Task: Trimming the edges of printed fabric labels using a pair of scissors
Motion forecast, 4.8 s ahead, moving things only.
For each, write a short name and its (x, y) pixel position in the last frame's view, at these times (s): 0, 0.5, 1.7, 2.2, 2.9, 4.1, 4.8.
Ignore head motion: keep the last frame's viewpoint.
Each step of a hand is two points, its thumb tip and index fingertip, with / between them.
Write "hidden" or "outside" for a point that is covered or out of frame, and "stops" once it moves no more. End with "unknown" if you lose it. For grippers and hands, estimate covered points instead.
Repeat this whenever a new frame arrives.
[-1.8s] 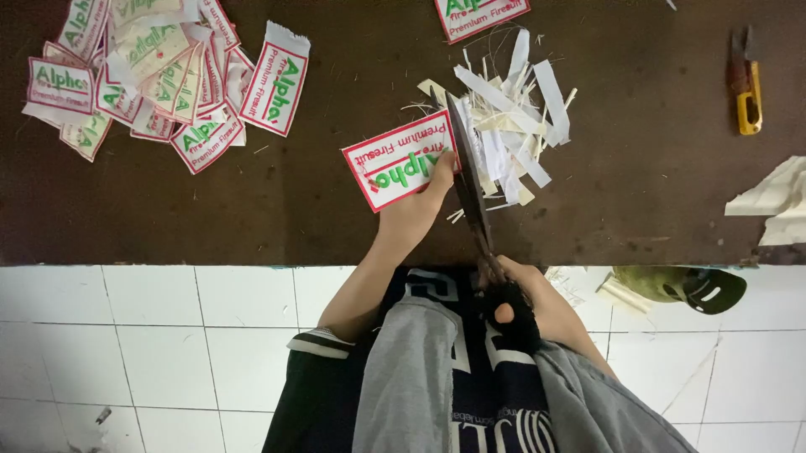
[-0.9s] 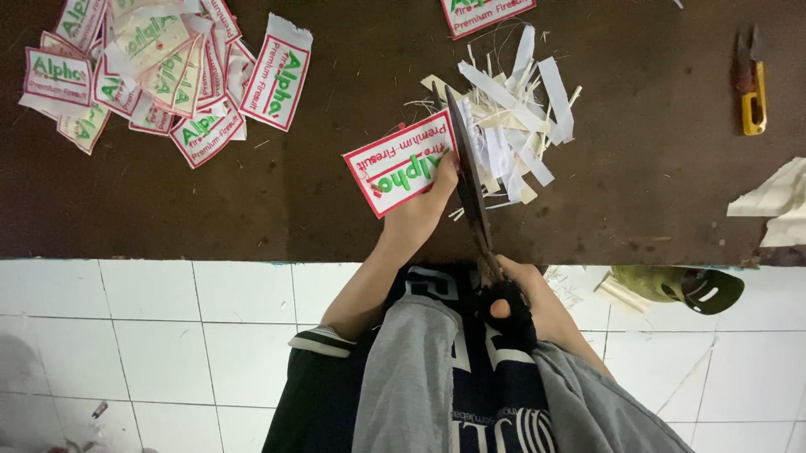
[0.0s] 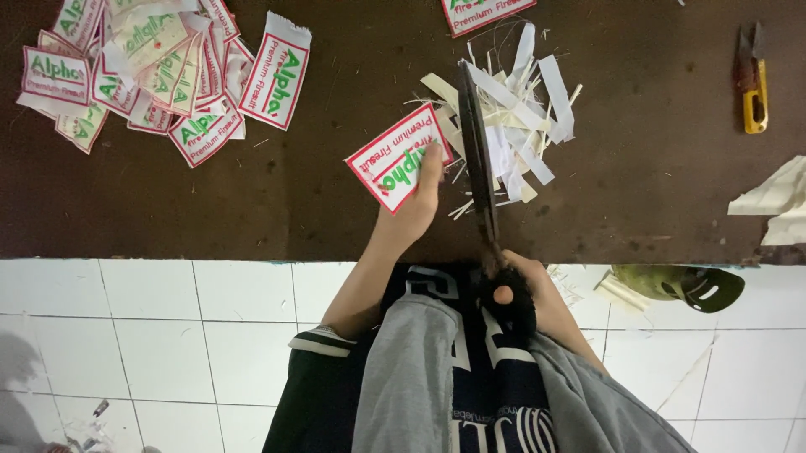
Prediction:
red-bordered Alpha fabric label: (399, 157) (392, 144) (419, 142) (416, 141) (416, 145) (430, 142) (430, 137)
left hand: (439, 162)/(432, 170) (423, 142)/(428, 158) (439, 180)/(439, 171) (434, 167)/(435, 169) (438, 168)/(436, 178) (449, 156)/(448, 149) (445, 155)/(442, 141)
right hand: (485, 288)/(500, 288) (505, 312)/(484, 293) (491, 313)/(494, 296) (490, 305)/(489, 291) (491, 314)/(494, 295) (490, 304)/(489, 289) (478, 292)/(497, 288)

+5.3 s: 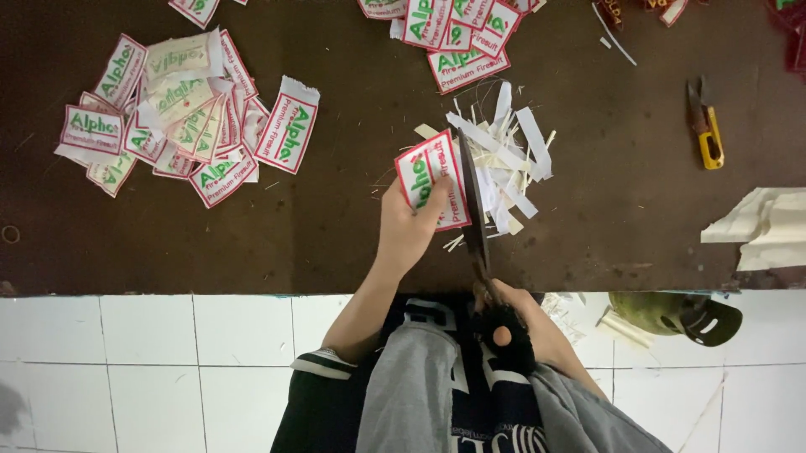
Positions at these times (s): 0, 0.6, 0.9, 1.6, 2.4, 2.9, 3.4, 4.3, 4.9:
large black scissors: (477, 247) (481, 246) (480, 246) (481, 241) (479, 242) (491, 239) (493, 235) (493, 227) (493, 246)
red-bordered Alpha fabric label: (433, 182) (443, 192) (441, 195) (439, 201) (440, 206) (426, 172) (440, 111) (464, 7) (464, 7)
red-bordered Alpha fabric label: (287, 128) (287, 128) (287, 128) (287, 128) (287, 128) (287, 128) (287, 128) (309, 118) (366, 161)
left hand: (443, 187)/(441, 183) (455, 193)/(451, 187) (457, 196)/(452, 191) (452, 199)/(451, 189) (456, 205)/(455, 195) (433, 175)/(428, 161) unknown
right hand: (497, 334)/(479, 315) (490, 320)/(485, 304) (477, 315)/(492, 311) (496, 332)/(479, 309) (479, 315)/(486, 309) (497, 295)/(498, 307) (510, 284)/(502, 294) (524, 274)/(511, 271) (498, 310)/(476, 290)

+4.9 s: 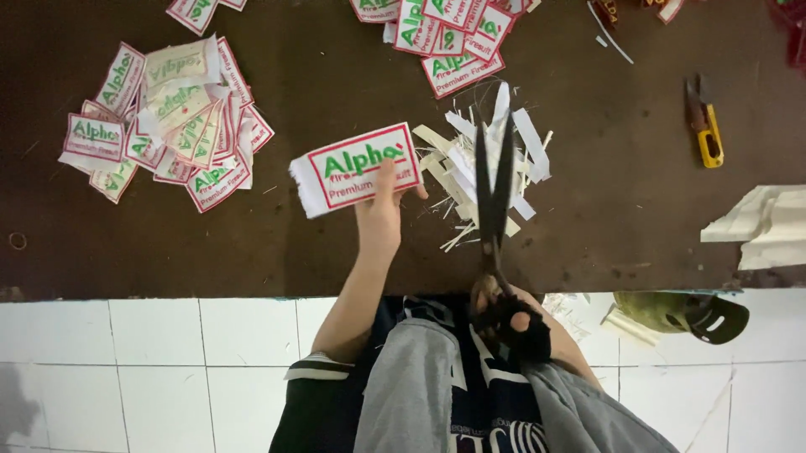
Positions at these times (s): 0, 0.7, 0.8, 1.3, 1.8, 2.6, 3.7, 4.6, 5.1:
large black scissors: (491, 249) (476, 249) (476, 250) (473, 248) (473, 247) (475, 242) (473, 252) stops
red-bordered Alpha fabric label: (360, 169) (398, 198) (398, 200) (399, 205) (394, 205) (377, 194) (414, 170) (407, 169) (406, 174)
left hand: (391, 164)/(391, 159) (447, 191)/(430, 207) (449, 195)/(431, 212) (451, 201)/(448, 192) (450, 196)/(439, 194) (405, 191)/(414, 201) (437, 206)/(432, 216) (436, 204)/(431, 214) (427, 178)/(423, 178)
right hand: (496, 313)/(475, 292) (501, 334)/(477, 305) (501, 334)/(480, 309) (494, 328)/(481, 311) (485, 323)/(484, 313) (475, 311)/(487, 312) (493, 336)/(471, 298) (474, 321)/(485, 316) (474, 322)/(493, 318)

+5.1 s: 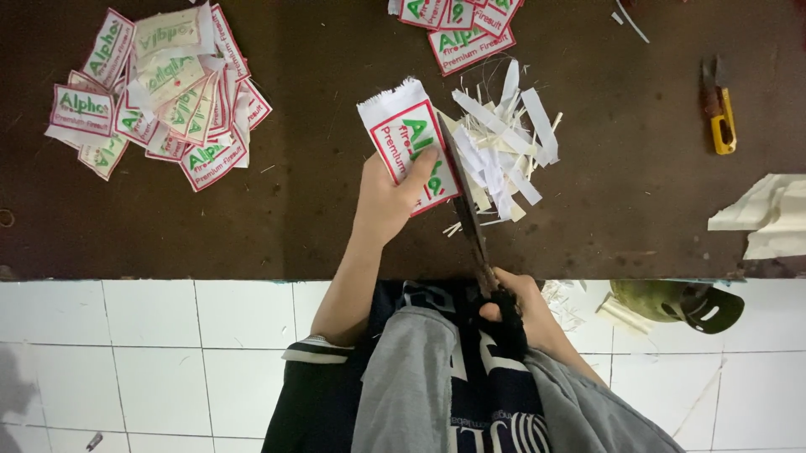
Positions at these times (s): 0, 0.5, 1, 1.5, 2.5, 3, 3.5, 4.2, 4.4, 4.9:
red-bordered Alpha fabric label: (411, 151) (440, 179) (440, 179) (438, 170) (406, 189) (407, 170) (406, 170) (403, 178) stops
left hand: (431, 157)/(426, 157) (456, 189)/(453, 190) (458, 186)/(453, 186) (435, 174)/(445, 177) (407, 184)/(408, 175) (389, 159)/(411, 162) (441, 174)/(440, 200) (452, 180)/(433, 192) stops
right hand: (474, 307)/(493, 303) (491, 315)/(487, 302) (480, 303)/(487, 300) (483, 295)/(489, 297) (494, 317)/(489, 310) (499, 306)/(490, 305) (501, 314)/(477, 299) (496, 326)/(484, 304) (495, 322)/(488, 304) (491, 319)/(488, 306)

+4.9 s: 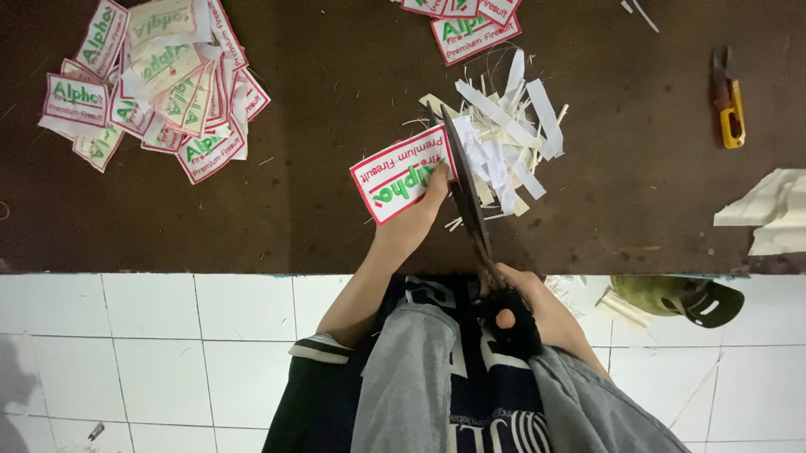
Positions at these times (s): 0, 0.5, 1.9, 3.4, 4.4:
red-bordered Alpha fabric label: (402, 172) (400, 177) (384, 153) (409, 154) (407, 153)
left hand: (456, 170)/(434, 181) (451, 167)/(437, 178) (420, 160)/(424, 191) (432, 189)/(428, 184) (432, 179)/(428, 187)
right hand: (493, 315)/(490, 301) (490, 310)/(490, 299) (501, 318)/(479, 296) (488, 316)/(491, 307) (473, 306)/(493, 301)

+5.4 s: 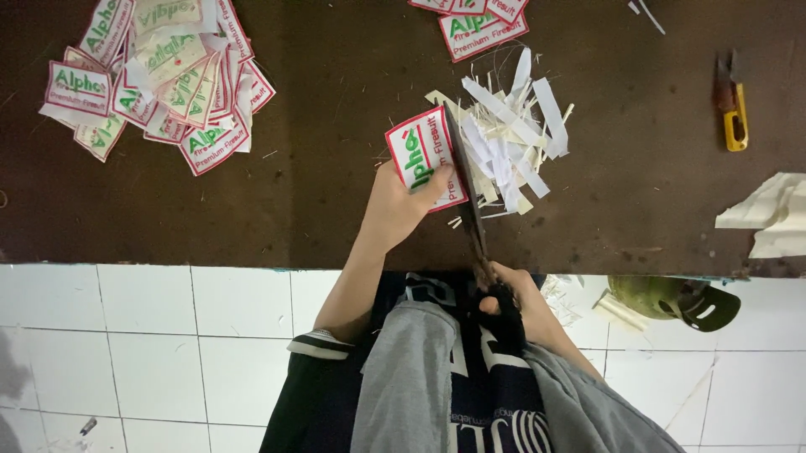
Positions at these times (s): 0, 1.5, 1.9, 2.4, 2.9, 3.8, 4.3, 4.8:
large black scissors: (475, 229) (477, 228) (478, 227) (506, 217) (490, 224) (489, 214) stops
red-bordered Alpha fabric label: (426, 160) (433, 182) (431, 183) (422, 138) hidden hidden hidden hidden
red-bordered Alpha fabric label: (173, 13) (173, 13) (173, 13) (173, 13) (173, 13) (173, 13) (172, 5) outside
left hand: (446, 173)/(442, 163) (443, 159)/(440, 164) (442, 161)/(440, 166) (416, 118)/(425, 126) unknown
right hand: (475, 299)/(486, 297) (474, 301)/(491, 300) (472, 298)/(492, 299) (510, 285)/(503, 289) (512, 281)/(504, 291) (504, 262)/(498, 280) (503, 259)/(492, 275) (502, 266)/(493, 279)

